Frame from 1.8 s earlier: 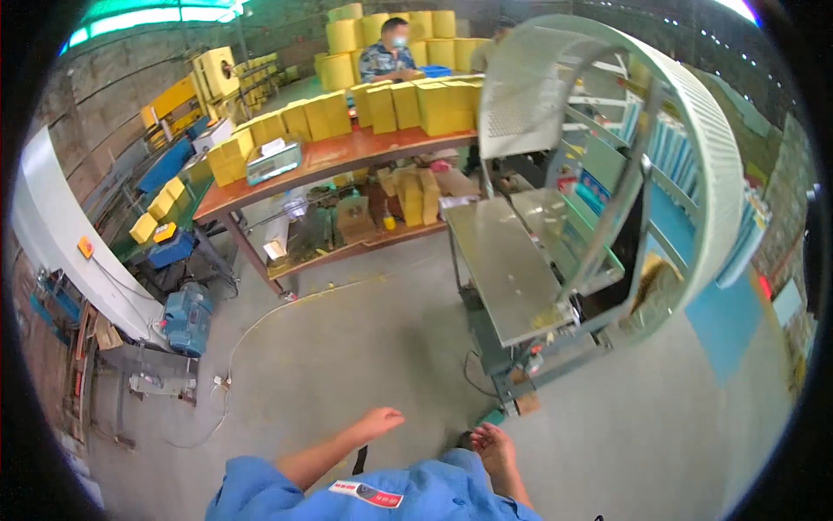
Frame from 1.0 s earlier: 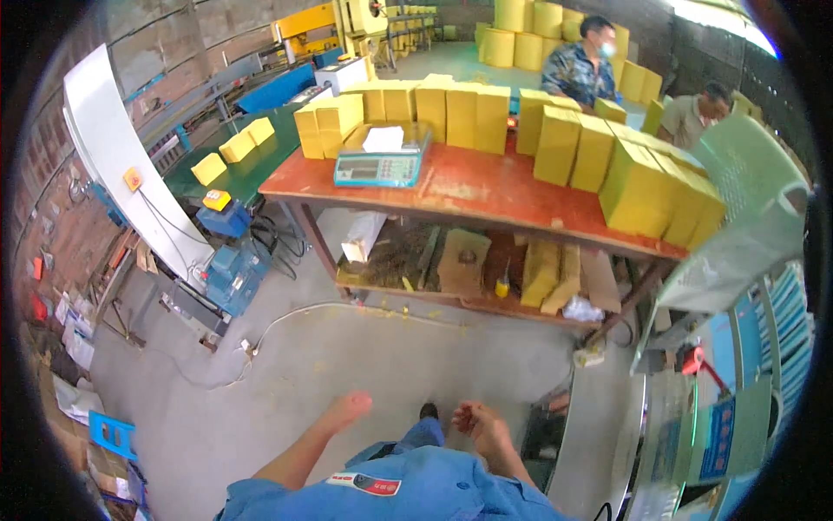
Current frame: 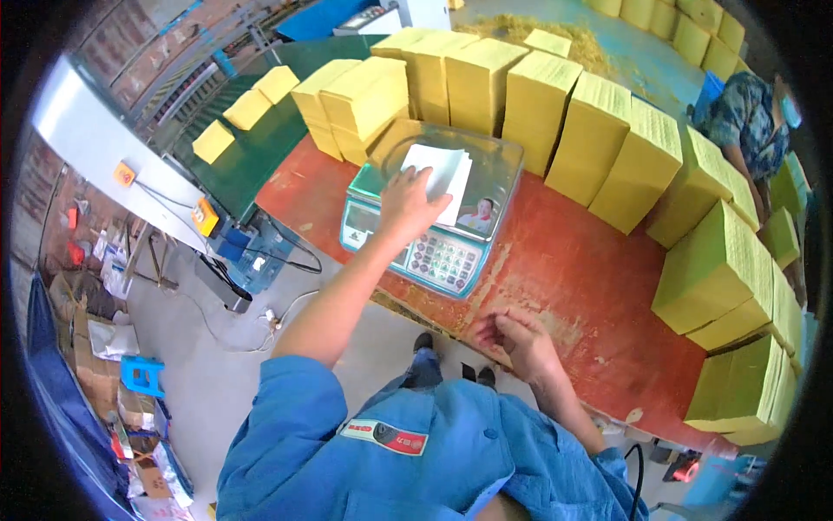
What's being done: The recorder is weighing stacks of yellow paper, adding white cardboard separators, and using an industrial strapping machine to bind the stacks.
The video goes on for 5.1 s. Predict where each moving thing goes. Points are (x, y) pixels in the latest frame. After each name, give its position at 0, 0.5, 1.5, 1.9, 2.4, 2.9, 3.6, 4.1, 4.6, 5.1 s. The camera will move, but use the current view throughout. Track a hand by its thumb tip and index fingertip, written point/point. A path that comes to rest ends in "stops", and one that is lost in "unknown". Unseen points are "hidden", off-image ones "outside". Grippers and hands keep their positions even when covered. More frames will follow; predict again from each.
white cardboard sheet: hidden hidden hidden hidden (421, 160) (432, 162) (433, 165) (433, 167) (438, 170) (367, 174)
white cardboard sheet: hidden hidden hidden hidden hidden hidden hidden hidden (449, 193) (425, 169)
pile of white cardboard sheets: (437, 181) (439, 188) (430, 184) (445, 188) (430, 188) (432, 194) (432, 196) (436, 199) (424, 192) (410, 177)
left hand: (448, 199)/(428, 169) (411, 187)/(406, 188) (422, 182)/(423, 185) (424, 181)/(430, 156) (433, 193)/(431, 196) (442, 191)/(441, 196) (443, 192)/(442, 197) (446, 196)/(444, 202) (446, 189)/(444, 200) (355, 169)/(364, 158)
right hand: (500, 319)/(483, 315) (482, 201)/(484, 194) (450, 184)/(459, 166) (449, 193)/(459, 188) (451, 196)/(454, 198) (453, 194)/(456, 196) (454, 191)/(456, 192) (460, 191)/(454, 203) (457, 197)/(458, 199) (427, 194)/(439, 190)

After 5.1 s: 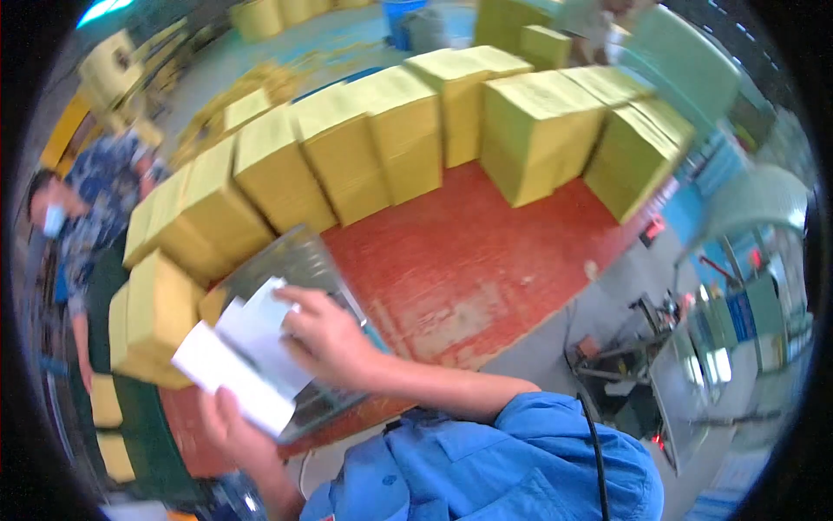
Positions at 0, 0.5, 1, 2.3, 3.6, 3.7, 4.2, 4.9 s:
stack of yellow paper: (525, 141) (525, 141) (525, 141) (515, 153) (648, 364) (671, 387) (665, 416) (677, 416)
white cardboard sheet: (234, 378) (459, 272) (516, 101) (525, 118) hidden hidden (636, 388) hidden
white cardboard sheet: (267, 326) (496, 276) (549, 251) (531, 221) (674, 405) (684, 427) (684, 448) (685, 442)
left hand: (224, 386)/(217, 367) (423, 280)/(421, 281) (493, 86)/(492, 97) (524, 107)/(519, 97) (610, 340)/(613, 325) (658, 367)/(653, 357) (651, 376)/(645, 373) (679, 383)/(670, 385)
right hand: (291, 342)/(295, 330) (519, 270)/(517, 263) (567, 245)/(566, 243) (548, 209)/(542, 202) (675, 408)/(671, 394) (685, 426)/(682, 416) (685, 449)/(683, 440) (682, 445)/(690, 433)

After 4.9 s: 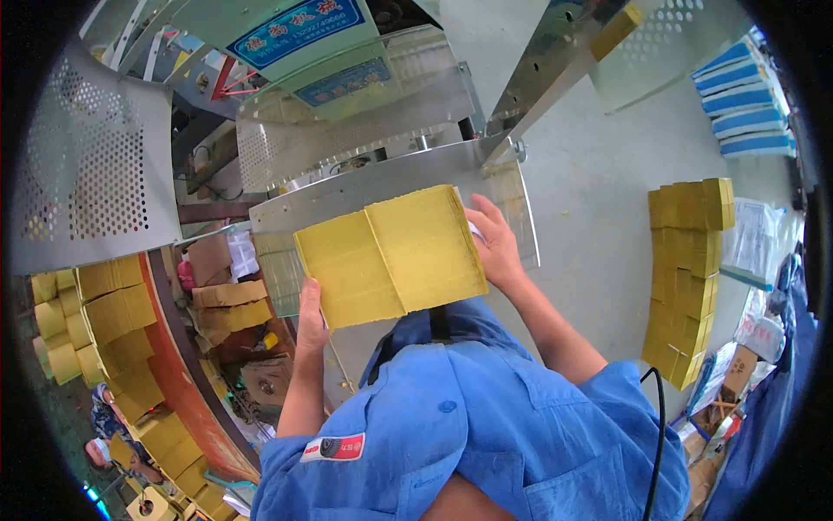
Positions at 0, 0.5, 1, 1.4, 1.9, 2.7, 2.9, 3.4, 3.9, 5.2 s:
stack of yellow paper: (392, 257) (396, 258) (386, 196) (420, 172) (402, 175) (412, 164) (383, 183) (395, 214) (393, 214) (381, 155)
left hand: (309, 280)/(328, 264) (326, 277)/(334, 259) (367, 265)/(356, 238) (398, 230)/(386, 211) (397, 230)/(388, 213) (385, 221)/(375, 204) (344, 219)/(332, 202) (316, 215)/(335, 219) (300, 222)/(325, 215) (323, 172)/(326, 152)
right hand: (478, 235)/(464, 211) (473, 215)/(462, 208) (474, 182)/(462, 157) (514, 170)/(515, 165) (382, 188)/(383, 118) (481, 190)/(487, 165) (462, 195)/(469, 178) (477, 188)/(468, 183) (470, 182)/(459, 175) (459, 122)/(441, 116)

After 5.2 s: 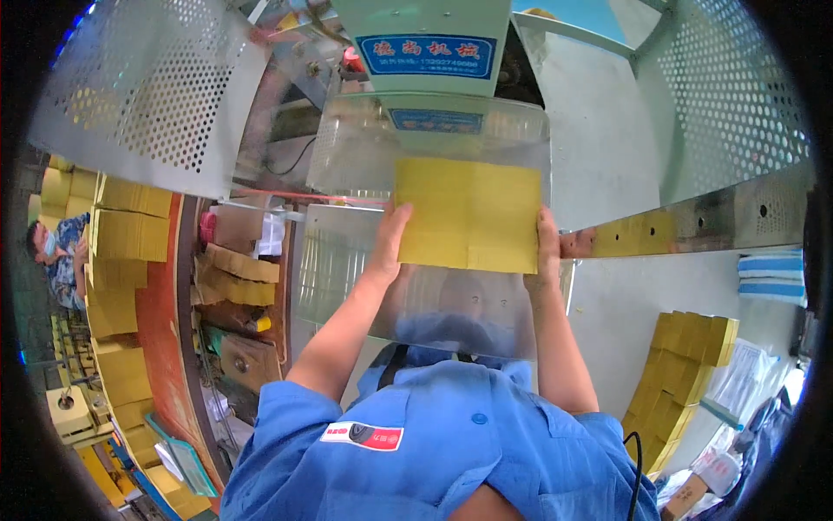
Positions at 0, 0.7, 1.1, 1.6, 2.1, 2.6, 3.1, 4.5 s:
stack of yellow paper: (467, 215) (478, 209) (470, 207) (449, 232) (458, 243) (424, 270) (550, 408) (692, 388)
white cardboard sheet: hidden hidden hidden hidden hidden (496, 284) (580, 432) hidden
left hand: (409, 207)/(413, 187) (422, 199)/(426, 190) (417, 196)/(430, 186) (380, 231)/(381, 220) (378, 222)/(385, 221) (384, 244)/(398, 245) (582, 392)/(586, 392) (713, 380)/(711, 369)
right hand: (544, 214)/(528, 199) (547, 209)/(529, 202) (541, 213)/(534, 203) (528, 246)/(523, 242) (522, 252)/(520, 247) (504, 286)/(499, 278) (586, 435)/(586, 421) (692, 412)/(690, 405)

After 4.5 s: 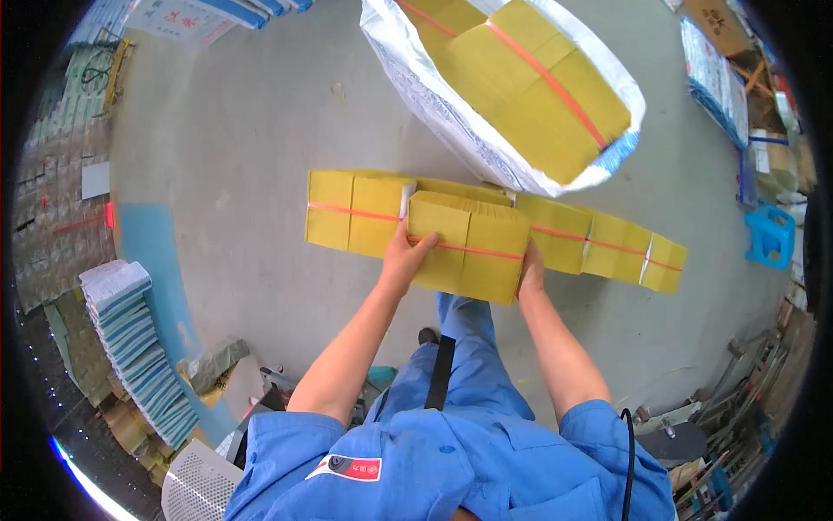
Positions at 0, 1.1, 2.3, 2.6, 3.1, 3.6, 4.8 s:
stack of yellow paper: (466, 246) (464, 206) hidden hidden hidden hidden hidden
left hand: (436, 235)/(423, 217) (365, 385)/(353, 369) outside outside outside stops
right hand: (523, 234)/(511, 230) (502, 250)/(500, 250) outside outside outside outside outside

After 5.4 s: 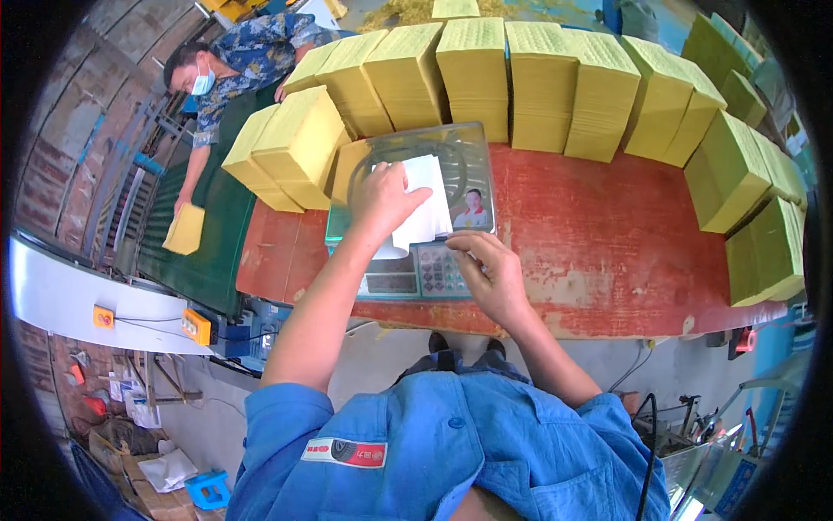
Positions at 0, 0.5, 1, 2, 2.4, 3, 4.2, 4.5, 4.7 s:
pile of white cardboard sheets: (416, 203) (409, 211) (409, 199) (398, 219) (401, 216) stops
left hand: (429, 194)/(399, 190) (389, 203)/(394, 196) (430, 246)/(414, 215) (412, 182)/(400, 192) (408, 179)/(399, 191) (404, 179)/(396, 192) (412, 185)/(398, 193) stops
right hand: (466, 258)/(457, 245) (428, 182)/(439, 164) (428, 166)/(435, 153) (413, 174)/(405, 170) (415, 175)/(407, 171) (420, 174)/(414, 167) (427, 192)/(423, 181) (430, 191)/(428, 177) (431, 191)/(430, 177)

